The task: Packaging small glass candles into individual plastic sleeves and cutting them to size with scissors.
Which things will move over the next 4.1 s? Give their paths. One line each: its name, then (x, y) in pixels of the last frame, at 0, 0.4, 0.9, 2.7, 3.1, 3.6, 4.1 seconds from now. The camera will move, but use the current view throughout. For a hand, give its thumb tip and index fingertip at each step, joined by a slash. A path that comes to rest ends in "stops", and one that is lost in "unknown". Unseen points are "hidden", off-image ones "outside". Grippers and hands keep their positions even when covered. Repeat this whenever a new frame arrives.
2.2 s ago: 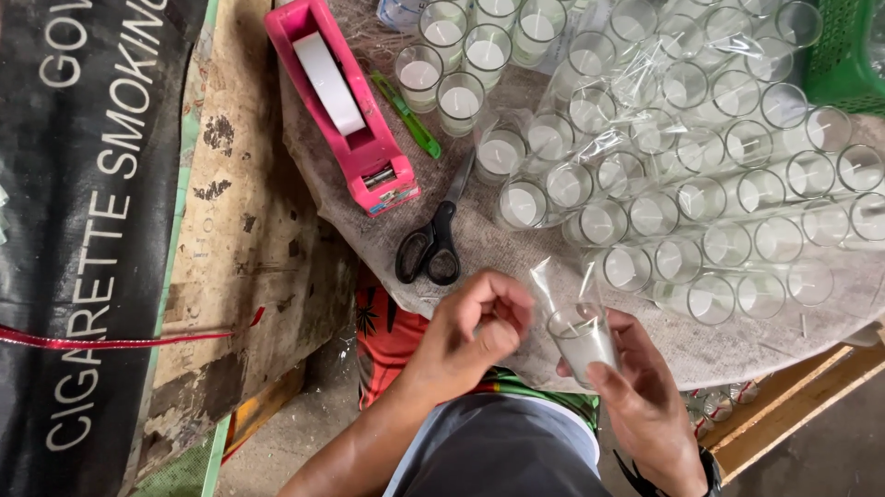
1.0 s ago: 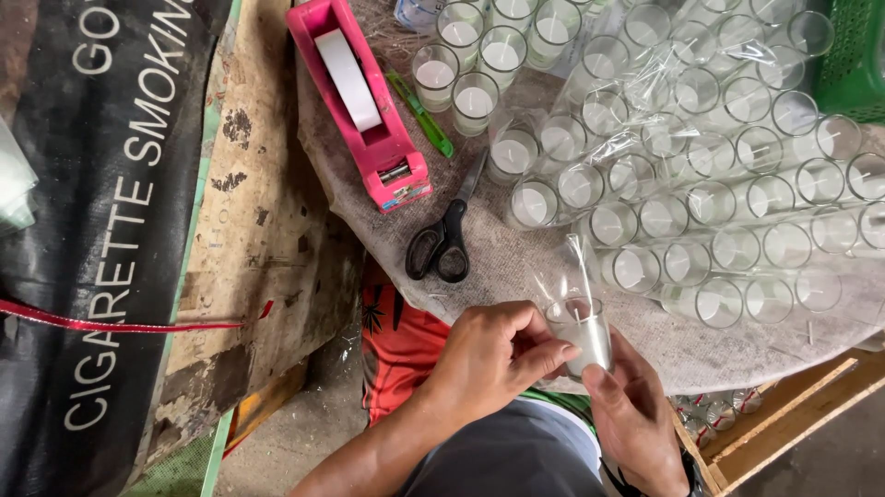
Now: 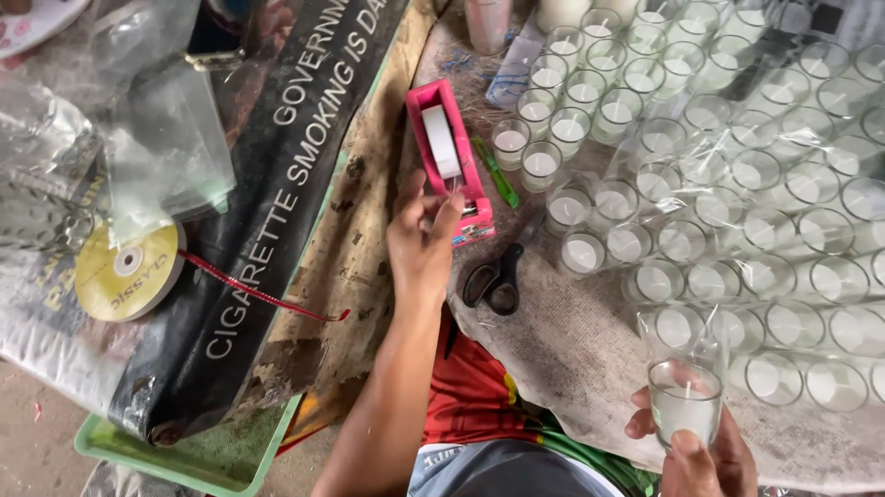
small glass candle: (686, 403) (666, 399) (633, 375) (634, 404) (599, 380) (611, 103) (626, 158)
clear plastic sleeve: (684, 356) (671, 350) (626, 323) (636, 357) (599, 361) (619, 92) hidden
left hand: (461, 200)/(455, 213) (459, 237)/(456, 241) (590, 391)/(565, 387) (609, 401)/(612, 364) (608, 422)/(607, 345) (617, 139)/(627, 74) (653, 138)/(630, 105)
right hand: (683, 430)/(679, 378) (688, 421)/(647, 370) (641, 396)/(619, 343) (647, 420)/(641, 384) (612, 416)/(631, 343) (611, 394)/(617, 358) (625, 392)/(618, 361)

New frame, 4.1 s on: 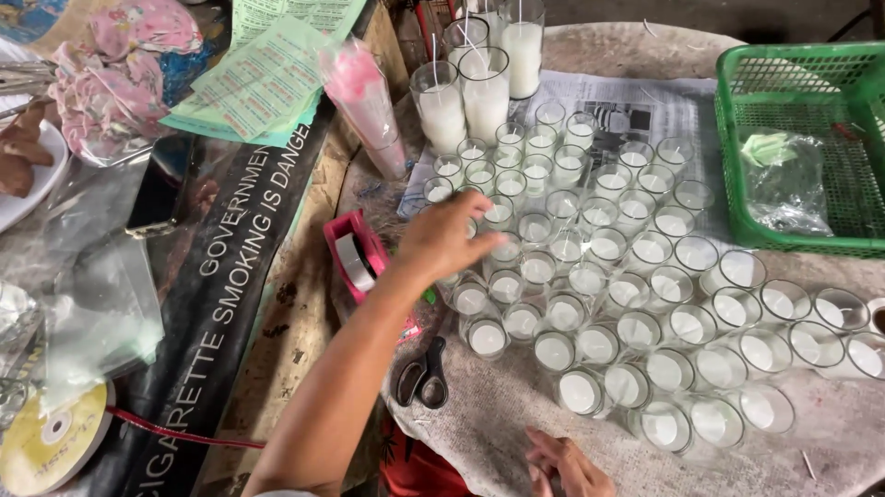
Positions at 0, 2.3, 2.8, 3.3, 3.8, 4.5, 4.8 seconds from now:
small glass candle: hidden (484, 471) (481, 489) (499, 467) (517, 437) (512, 442) (522, 435)
clear plastic sleeve: hidden hidden hidden hidden outside (440, 438) (447, 446)
left hand: (504, 237)/(487, 213) (194, 256)/(190, 259) unknown
right hand: (542, 461)/(529, 431) (479, 494)/(489, 431) outside/(481, 457) (490, 492)/(501, 421) (525, 447)/(506, 398) (511, 457)/(503, 405) (522, 443)/(513, 397)

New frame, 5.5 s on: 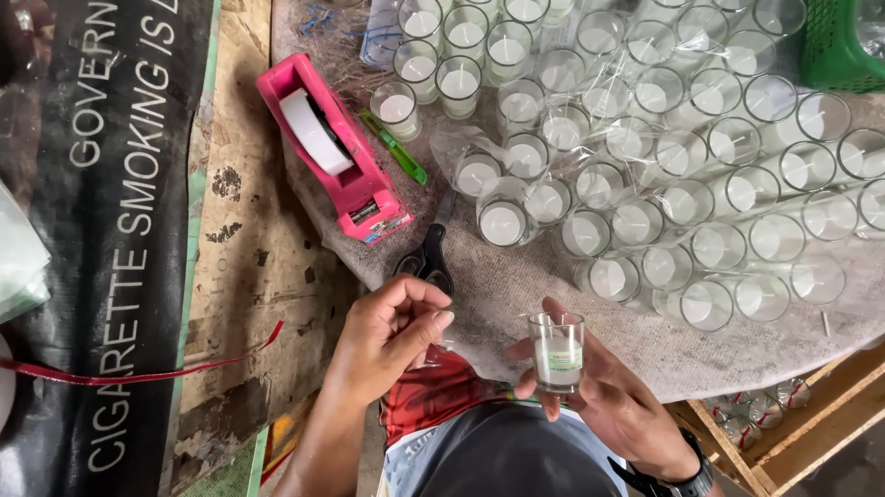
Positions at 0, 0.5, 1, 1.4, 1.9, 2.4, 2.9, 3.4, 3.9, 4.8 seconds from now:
small glass candle: (557, 352) (557, 354) (562, 367) (564, 373) (579, 375) (574, 377) (575, 379) (565, 375) (524, 393) (513, 401)
clear plastic sleeve: (477, 345) (490, 329) (483, 352) (550, 362) (568, 359) (563, 360) (563, 365) (553, 362) (492, 374) (506, 374)
left hand: (446, 318)/(443, 311) (441, 313)/(435, 305) (354, 264)/(348, 258) (331, 232)/(322, 224) (346, 210)/(342, 214) (345, 200)/(347, 207) (339, 204)/(341, 216) (366, 248)/(365, 254) (485, 422)/(471, 418) (541, 483)/(525, 344)
right hand: (585, 381)/(545, 301) (577, 388)/(549, 303) (581, 408)/(552, 318) (584, 412)/(552, 326) (600, 418)/(557, 327) (597, 420)/(555, 327) (596, 423)/(552, 328) (584, 417)/(547, 329) (551, 429)/(521, 344) (528, 440)/(531, 323)

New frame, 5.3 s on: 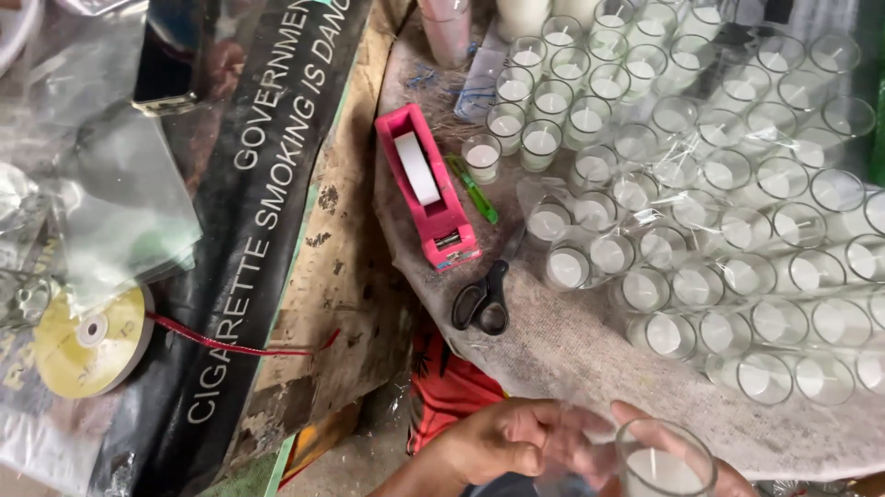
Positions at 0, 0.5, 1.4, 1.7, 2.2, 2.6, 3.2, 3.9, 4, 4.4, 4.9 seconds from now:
small glass candle: (664, 467) (653, 416) (634, 411) (625, 418) (604, 409) (626, 408) (627, 408) (611, 387) (610, 386) (605, 394) (621, 395)
clear plastic sleeve: (595, 449) (607, 347) (620, 354) (630, 377) (621, 366) (636, 376) (641, 370) (611, 356) (610, 355) (602, 359) (619, 359)
left hand: (530, 455)/(583, 426) (523, 329)/(523, 338) (568, 344)/(555, 336) (581, 356)/(564, 331) (597, 360)/(573, 329) (593, 375)/(585, 348) (595, 407)/(574, 399) (602, 400)/(579, 397) (604, 400)/(580, 400) (545, 350)/(532, 353) (439, 238)/(426, 234)
right hand: (732, 476)/(624, 407) (692, 428)/(619, 374) (676, 421)/(603, 370) (671, 422)/(619, 397) (660, 398)/(608, 368) (624, 414)/(592, 377) (641, 422)/(603, 363) (618, 416)/(606, 370) (607, 419)/(604, 357) (605, 425)/(594, 371) (621, 425)/(614, 363)

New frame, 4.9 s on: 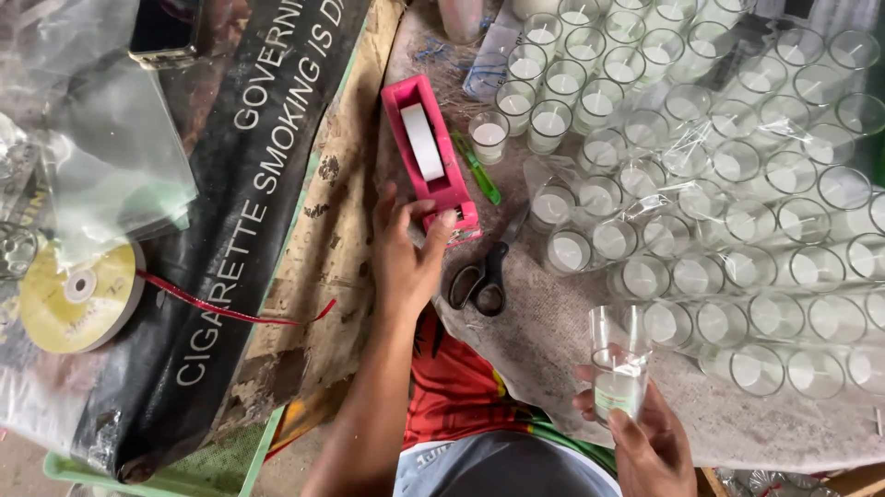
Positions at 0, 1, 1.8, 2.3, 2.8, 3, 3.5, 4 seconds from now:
small glass candle: (618, 385) (601, 374) (610, 391) (608, 390) (594, 423) (558, 340) (550, 142) (555, 187)
small glass candle: (488, 137) (488, 137) (488, 137) (488, 137) (488, 137) (488, 137) (498, 140) (508, 144)
clear plastic sleeve: (619, 349) (605, 335) (608, 350) (601, 355) (593, 396) (567, 327) (563, 131) hidden
left hand: (447, 215)/(433, 212) (494, 335)/(493, 343) (603, 394)/(564, 379) (600, 420)/(556, 379) (598, 456)/(610, 369) (574, 368)/(595, 295) (584, 179)/(556, 108) (534, 103)/(536, 109)
right hand: (617, 413)/(614, 353) (604, 395)/(596, 344) (605, 410)/(605, 351) (623, 419)/(598, 355) (611, 459)/(612, 396) (630, 442)/(614, 373) (625, 411)/(614, 390) (618, 405)/(610, 383)

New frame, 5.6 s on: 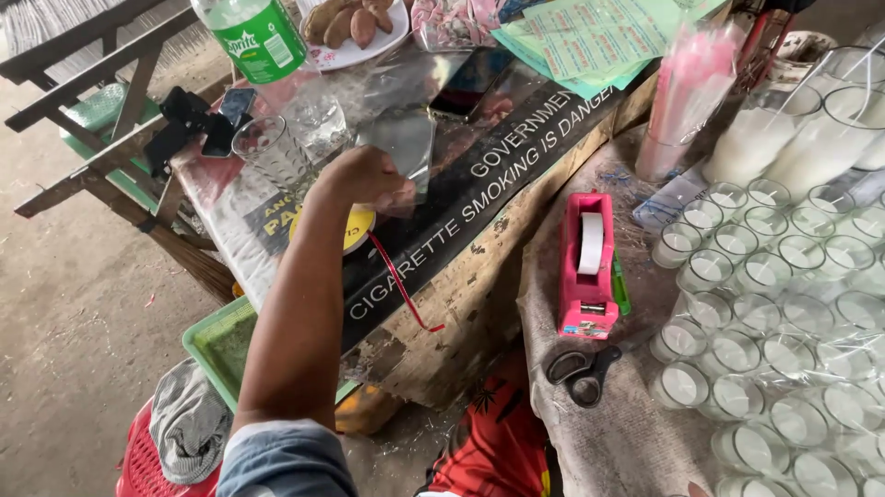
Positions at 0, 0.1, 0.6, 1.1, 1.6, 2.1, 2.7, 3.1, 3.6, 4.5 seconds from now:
clear plastic sleeve: (401, 173) (400, 167) (374, 92) outside outside (623, 415) (644, 458) (643, 442) (654, 441) outside
left hand: (405, 189)/(397, 186) (404, 187)/(399, 185) (341, 91)/(334, 90) (645, 477)/(658, 450) outside (603, 371)/(616, 372) (619, 371)/(636, 378) (616, 362)/(635, 370) (615, 358)/(629, 366) (548, 299)/(550, 295)

